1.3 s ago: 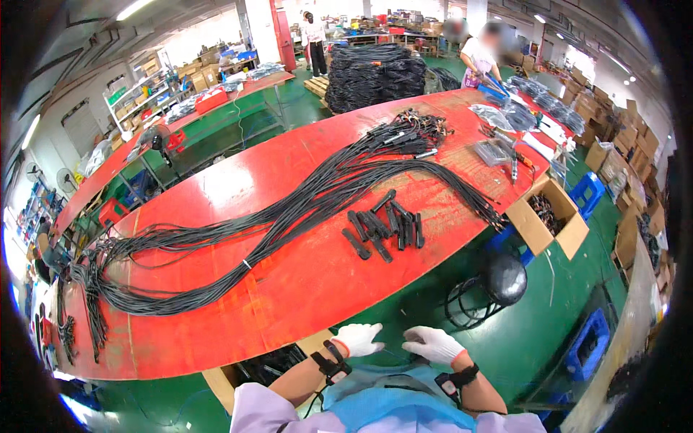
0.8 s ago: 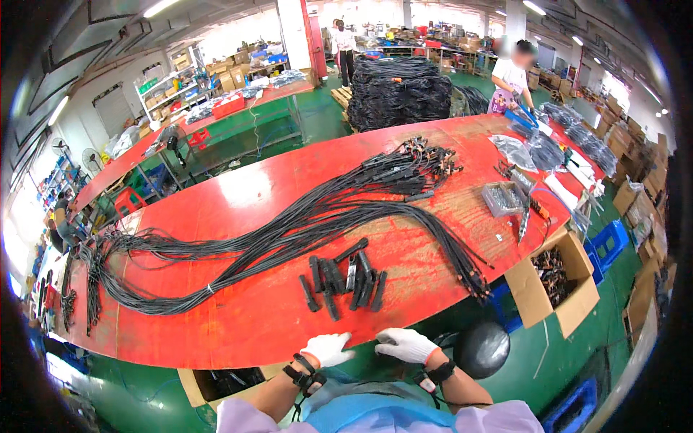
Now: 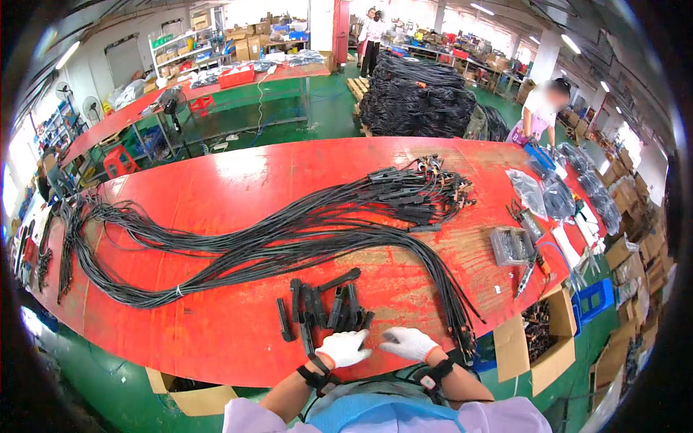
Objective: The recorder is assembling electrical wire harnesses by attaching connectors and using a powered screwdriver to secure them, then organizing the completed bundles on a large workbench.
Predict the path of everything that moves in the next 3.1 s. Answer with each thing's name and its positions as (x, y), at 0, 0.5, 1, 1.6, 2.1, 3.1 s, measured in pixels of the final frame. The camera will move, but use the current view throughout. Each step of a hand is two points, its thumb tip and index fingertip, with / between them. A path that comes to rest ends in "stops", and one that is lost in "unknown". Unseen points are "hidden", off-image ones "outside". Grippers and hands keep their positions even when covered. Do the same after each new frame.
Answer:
left hand: (371, 353)/(363, 333) (364, 354)/(352, 336) (372, 361)/(360, 345) (373, 356)/(363, 338) (367, 358)/(359, 339) (358, 360)/(347, 340)
right hand: (379, 351)/(383, 341) (378, 338)/(384, 332) (376, 339)/(379, 332) (382, 337)/(386, 329) stops

